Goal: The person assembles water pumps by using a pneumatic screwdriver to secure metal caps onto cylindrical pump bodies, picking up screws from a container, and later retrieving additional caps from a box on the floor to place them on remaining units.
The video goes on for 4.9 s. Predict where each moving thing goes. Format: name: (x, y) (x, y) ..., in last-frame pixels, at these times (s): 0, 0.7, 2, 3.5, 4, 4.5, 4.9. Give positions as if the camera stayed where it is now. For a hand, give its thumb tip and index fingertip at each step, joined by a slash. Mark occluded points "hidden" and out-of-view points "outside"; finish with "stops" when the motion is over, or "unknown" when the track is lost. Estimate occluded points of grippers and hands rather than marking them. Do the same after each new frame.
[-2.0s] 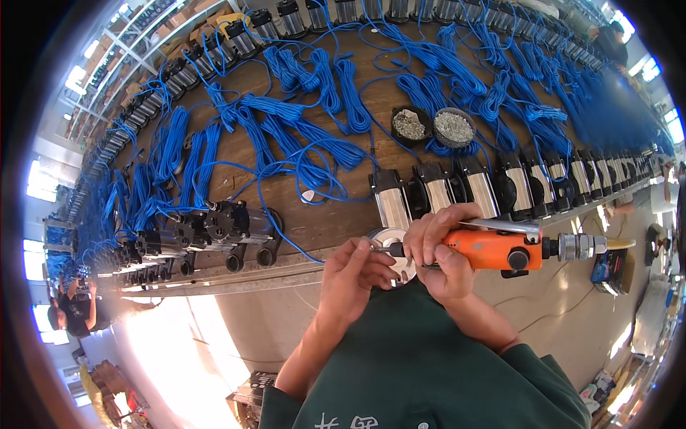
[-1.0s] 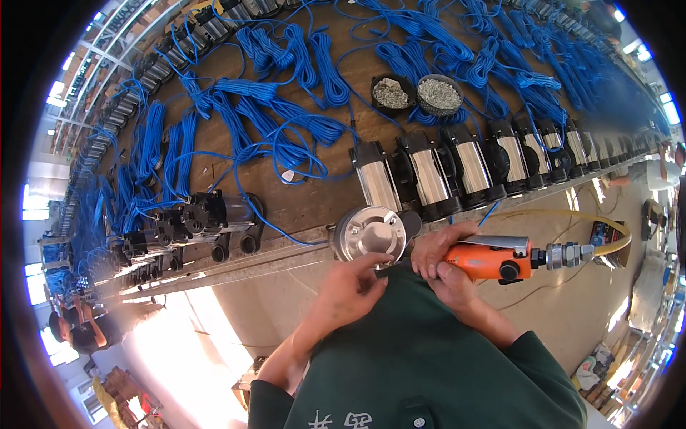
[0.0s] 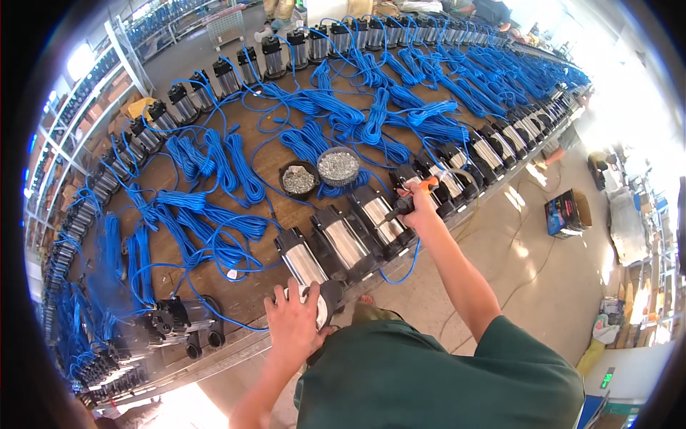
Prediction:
orange pneumatic screwdriver: (422, 188) (406, 195) (406, 195) (406, 195) (406, 195) (406, 195) hidden
steel and black water pump with metal cap: (311, 305) (247, 315) (213, 296) stops
steel and black water pump with white impeller: (301, 258) hidden (301, 313) (347, 289) (336, 281) stops
left hand: (328, 328)/(316, 287) (270, 350)/(210, 329) (253, 307)/(272, 298) unknown
right hand: (407, 181)/(404, 188) (263, 261)/(247, 280) (322, 303)/(321, 293) (367, 256)/(369, 262) (376, 226)/(376, 224) (360, 301)/(342, 294) (377, 382)/(372, 377)

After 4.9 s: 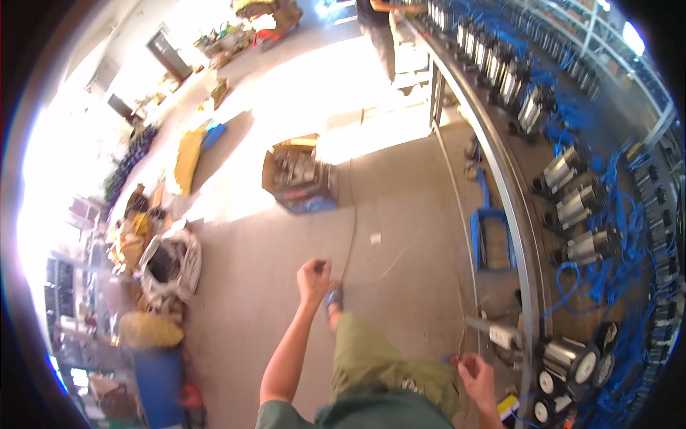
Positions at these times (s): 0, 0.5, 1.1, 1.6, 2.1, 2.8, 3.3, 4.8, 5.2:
printed cardboard box of metal caps: (299, 175) (299, 175) (299, 175) (300, 178) (301, 227) (326, 357) outside stops
left hand: (328, 263)/(325, 263) (301, 216)/(296, 217) (286, 206)/(282, 195) (306, 202)/(301, 198) (298, 261)/(298, 257) (320, 402)/(320, 404) outside outside outside
right hand: (462, 367)/(466, 362) (388, 409)/(395, 412) (323, 354)/(327, 359) (295, 386)/(297, 389) (344, 424)/(344, 428) outside outside outside outside

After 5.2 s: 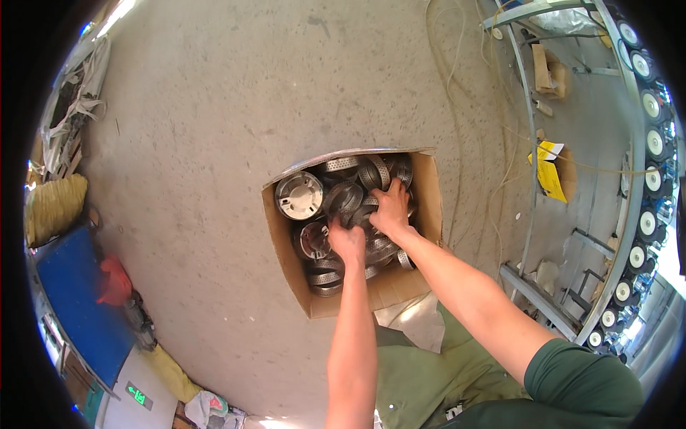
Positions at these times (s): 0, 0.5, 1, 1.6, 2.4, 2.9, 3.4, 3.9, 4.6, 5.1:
bunch of perforated metal caps: (359, 206) (360, 212) (519, 247) (660, 241) hidden hidden hidden hidden hidden hidden
round metal cap: hidden hidden hidden (468, 120) (468, 120) (468, 120) (458, 117) (448, 90) (440, 97) (515, 143)
round metal cap: hidden hidden hidden (481, 55) (481, 55) (481, 55) (481, 55) (481, 55) (481, 61) (632, 106)
small bunch of perforated metal caps: hidden hidden hidden hidden hidden hidden hidden hidden (350, 247) (493, 85)
left hand: (351, 225)/(339, 210) (350, 257)/(340, 233) (530, 358)/(558, 304) (675, 254)/(676, 245) (406, 209)/(387, 207) (353, 207)/(320, 216) (347, 201)/(324, 205) (346, 214)/(320, 208) (341, 245)/(334, 240) (577, 139)/(563, 125)
right hand: (377, 211)/(374, 193) (379, 238)/(376, 228) (560, 319)/(577, 305) (666, 264)/(667, 256) (540, 191)/(538, 187) (453, 129)/(470, 118) (460, 117)/(470, 102) (455, 85)/(459, 76) (437, 98)/(449, 82) (545, 143)/(552, 122)

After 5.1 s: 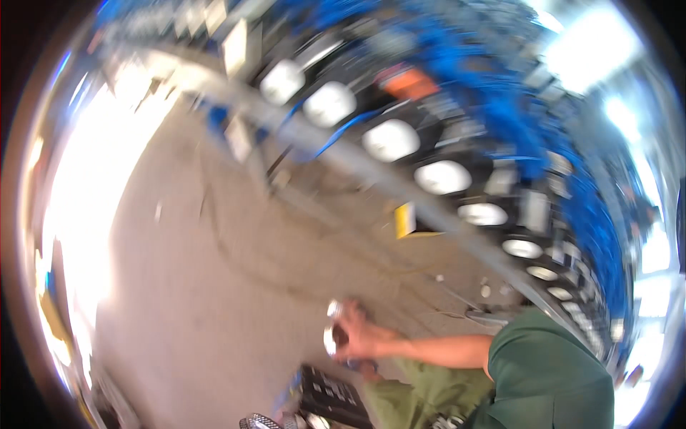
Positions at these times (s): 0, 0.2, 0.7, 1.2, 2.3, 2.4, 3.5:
round metal cap: (336, 340) (438, 345) (574, 203) (541, 195) hidden hidden hidden
round metal cap: (338, 310) (668, 315) (672, 198) hidden hidden hidden hidden
small bunch of perforated metal caps: (260, 423) (317, 347) (525, 122) (491, 145) (491, 145) (491, 145) (517, 160)
left hand: outside (365, 426)/(369, 411) (567, 128)/(561, 117) (536, 113)/(530, 110) (582, 221)/(587, 210) (585, 221)/(589, 209) outside
right hand: (339, 349)/(338, 313) (470, 386)/(493, 326) (593, 194)/(593, 195) (551, 166)/(575, 173) (589, 242)/(592, 244) (591, 241)/(594, 243) (510, 113)/(531, 125)

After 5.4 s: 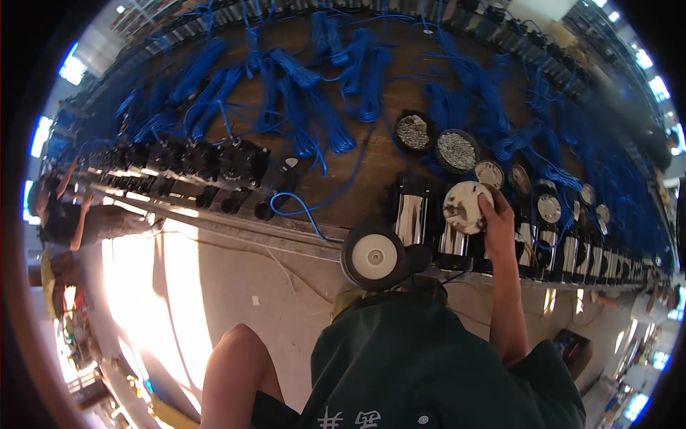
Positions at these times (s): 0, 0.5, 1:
shiny slotted metal cap: (467, 207) (494, 202) (489, 194)
right hand: (480, 197)/(478, 187) (508, 194)/(507, 191) (384, 194)/(402, 194)

